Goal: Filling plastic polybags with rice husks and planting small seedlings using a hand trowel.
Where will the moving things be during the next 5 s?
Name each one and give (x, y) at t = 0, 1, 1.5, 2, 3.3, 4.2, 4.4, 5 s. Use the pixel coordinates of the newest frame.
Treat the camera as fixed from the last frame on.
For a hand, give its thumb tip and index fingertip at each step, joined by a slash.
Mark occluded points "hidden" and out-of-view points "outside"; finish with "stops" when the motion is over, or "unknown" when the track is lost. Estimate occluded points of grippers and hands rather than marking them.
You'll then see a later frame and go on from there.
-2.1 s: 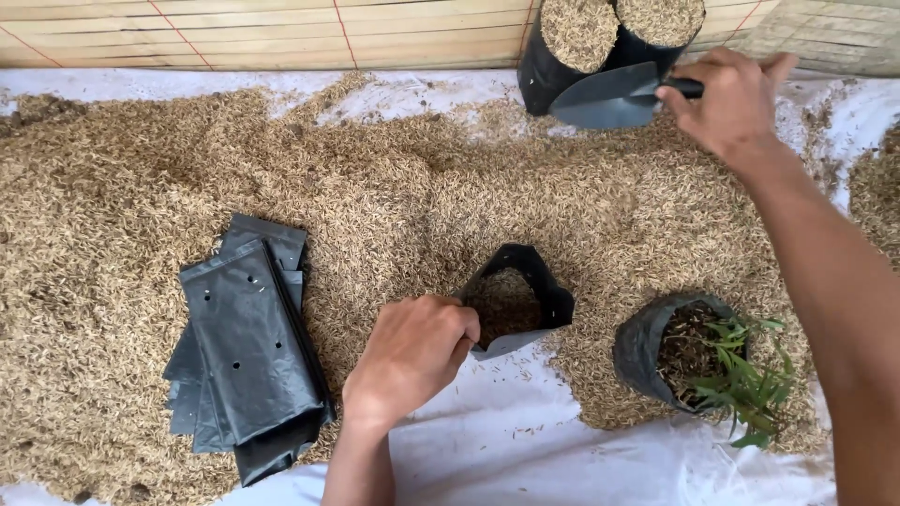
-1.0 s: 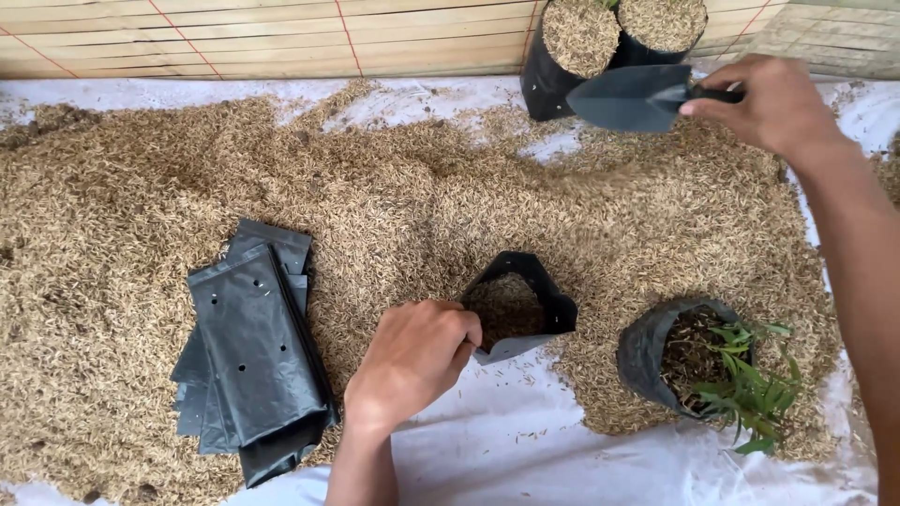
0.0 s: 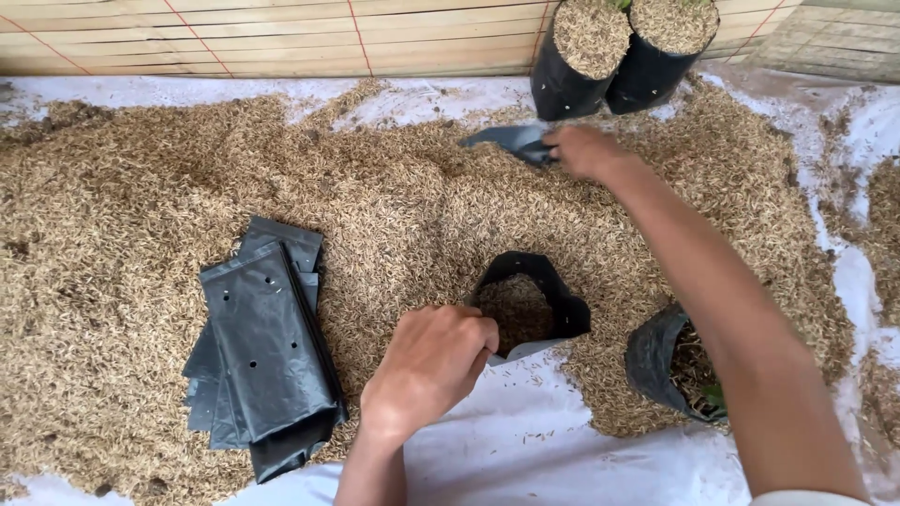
black hand trowel: (532, 145) (543, 91) (467, 141) (540, 133) (570, 298) (586, 280) (579, 280) (587, 318)
left hand: (480, 338)/(482, 361) (467, 331)/(476, 361) (472, 334)/(477, 355) (483, 341)/(483, 360) (460, 309)/(486, 283) (484, 314)/(502, 284) (488, 306)/(501, 284) (497, 298)/(502, 268)
right hand: (563, 160)/(540, 144) (565, 104)/(553, 102) (473, 157)/(453, 139) (553, 131)/(553, 149) (591, 301)/(592, 269) (597, 273)/(597, 275) (597, 270)/(596, 274) (672, 376)/(615, 317)

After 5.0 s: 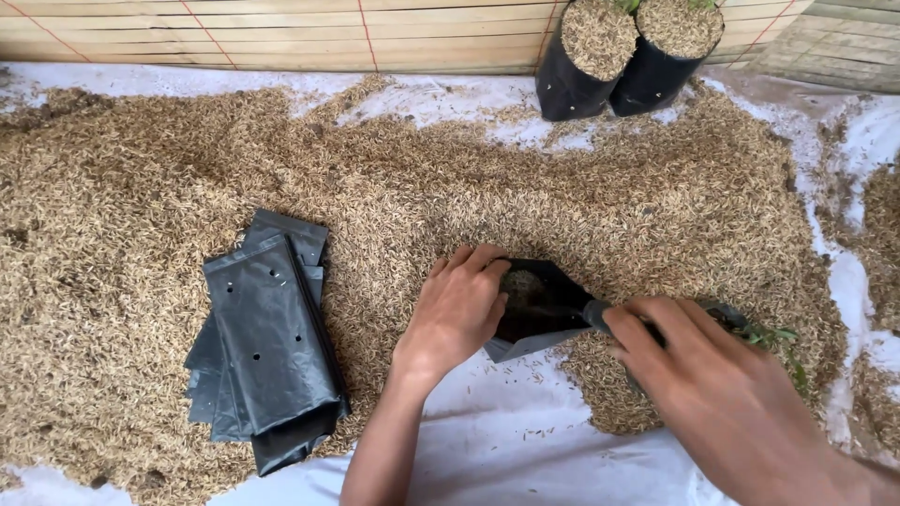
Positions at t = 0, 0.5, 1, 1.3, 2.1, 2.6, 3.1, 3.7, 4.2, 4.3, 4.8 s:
black hand trowel: (591, 315) (546, 327) (563, 325) (567, 326) (580, 298) (552, 311) (573, 302) (593, 329) (605, 312) (589, 302) (569, 311)
left hand: (500, 295)/(505, 265) (492, 286)/(517, 260) (510, 284)/(521, 258) (503, 280)/(521, 261) (487, 275)/(503, 245) (458, 267)/(484, 246) (458, 267)/(486, 244) (459, 263)/(488, 251) (489, 281)/(526, 254) stops
right hand: (673, 373)/(619, 314) (558, 343)/(560, 308) (582, 339)/(595, 321) (581, 343)/(607, 348) (593, 315)/(611, 323) (567, 336)/(570, 332) (592, 323)/(636, 336) (599, 344)/(613, 343) (609, 319)/(631, 301) (602, 316)/(624, 306) (580, 330)/(605, 333)

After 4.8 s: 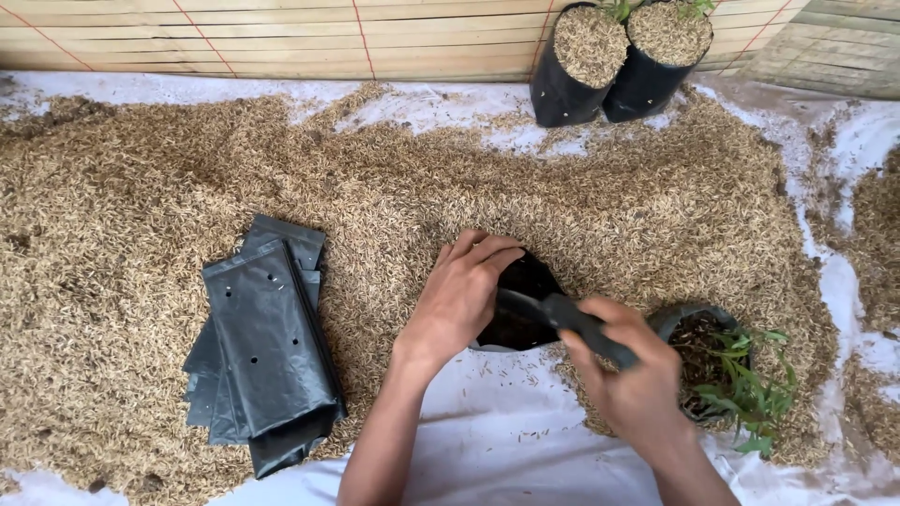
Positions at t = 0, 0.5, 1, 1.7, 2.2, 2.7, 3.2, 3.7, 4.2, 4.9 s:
black hand trowel: (562, 313) (724, 256) (657, 236) (632, 229) (653, 234) (619, 263) (685, 244) (627, 236) (611, 234) (623, 273)
left hand: (488, 280)/(519, 253) (498, 282)/(508, 259) (505, 285)/(510, 255) (487, 287)/(502, 272) (485, 284)/(491, 266) (480, 272)/(487, 258) (483, 277)/(489, 261) (476, 282)/(492, 264) (479, 285)/(493, 267) (473, 274)/(485, 258)
right hand: (574, 332)/(598, 335) (802, 261)/(864, 282) (691, 227)/(736, 233) (661, 229)/(697, 222) (699, 233)/(750, 247) (665, 249)/(733, 250) (720, 241)/(752, 240) (666, 234)/(698, 236) (643, 230)/(683, 230) (660, 264)/(749, 283)

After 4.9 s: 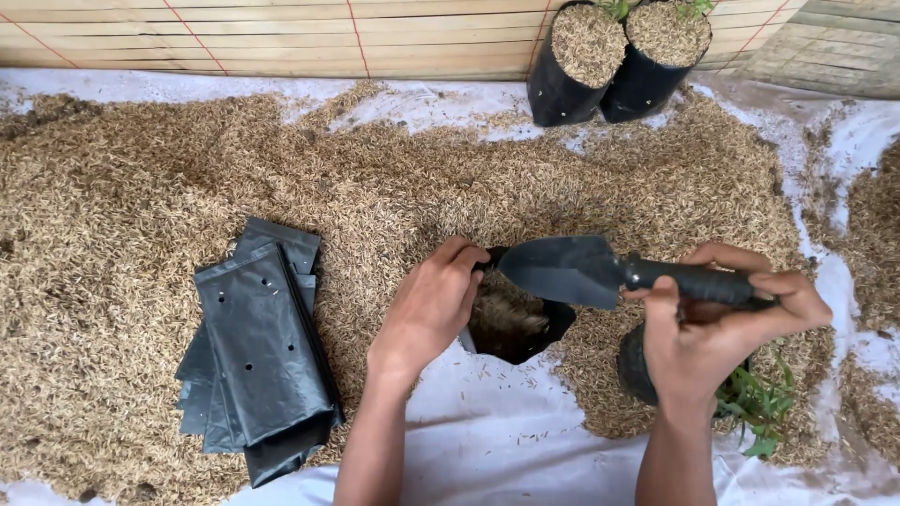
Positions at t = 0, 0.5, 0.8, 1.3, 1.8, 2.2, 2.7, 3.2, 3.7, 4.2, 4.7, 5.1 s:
black hand trowel: (627, 274) (583, 298) (578, 294) (566, 291) (539, 293) (546, 292) (571, 310) (589, 305) (570, 299) (548, 303) (531, 319) (551, 341)
left hand: (473, 274)/(485, 258) (487, 279)/(501, 255) (489, 274)/(504, 251) (481, 272)/(502, 257) (482, 269)/(502, 250) (449, 271)/(472, 266) (459, 283)/(470, 267) (472, 292)/(502, 279) (468, 290)/(499, 254) (431, 275)/(465, 257) (430, 277)/(461, 265) (457, 279)/(495, 287)
right hand: (664, 265)/(756, 285) (609, 295)/(645, 306) (597, 311)/(632, 330) (586, 320)/(616, 339) (561, 319)/(586, 330) (561, 325)/(588, 341) (597, 328)/(624, 328) (599, 308)/(627, 321) (579, 312)/(608, 321) (559, 334)/(593, 335) (546, 350)/(580, 371) (571, 369)/(613, 368)

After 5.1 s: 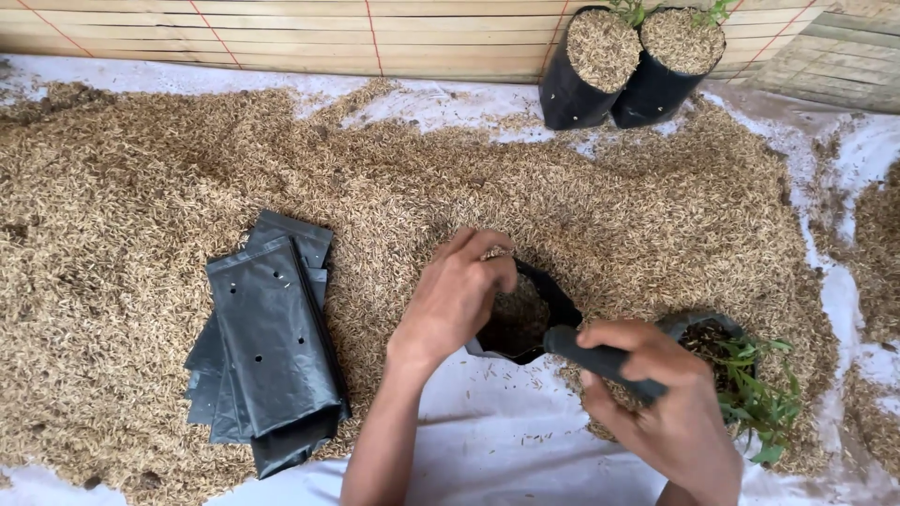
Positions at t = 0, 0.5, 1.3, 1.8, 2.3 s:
black hand trowel: (565, 342) (576, 336) (576, 331) (558, 303) (717, 261)
left hand: (470, 278)/(508, 287) (483, 289)/(532, 263) (491, 285)/(531, 262) (491, 280)/(524, 259) (499, 279)/(515, 253)
right hand: (584, 370)/(629, 370) (598, 367)/(629, 375) (597, 357)/(621, 362) (577, 332)/(601, 333) (781, 273)/(890, 294)

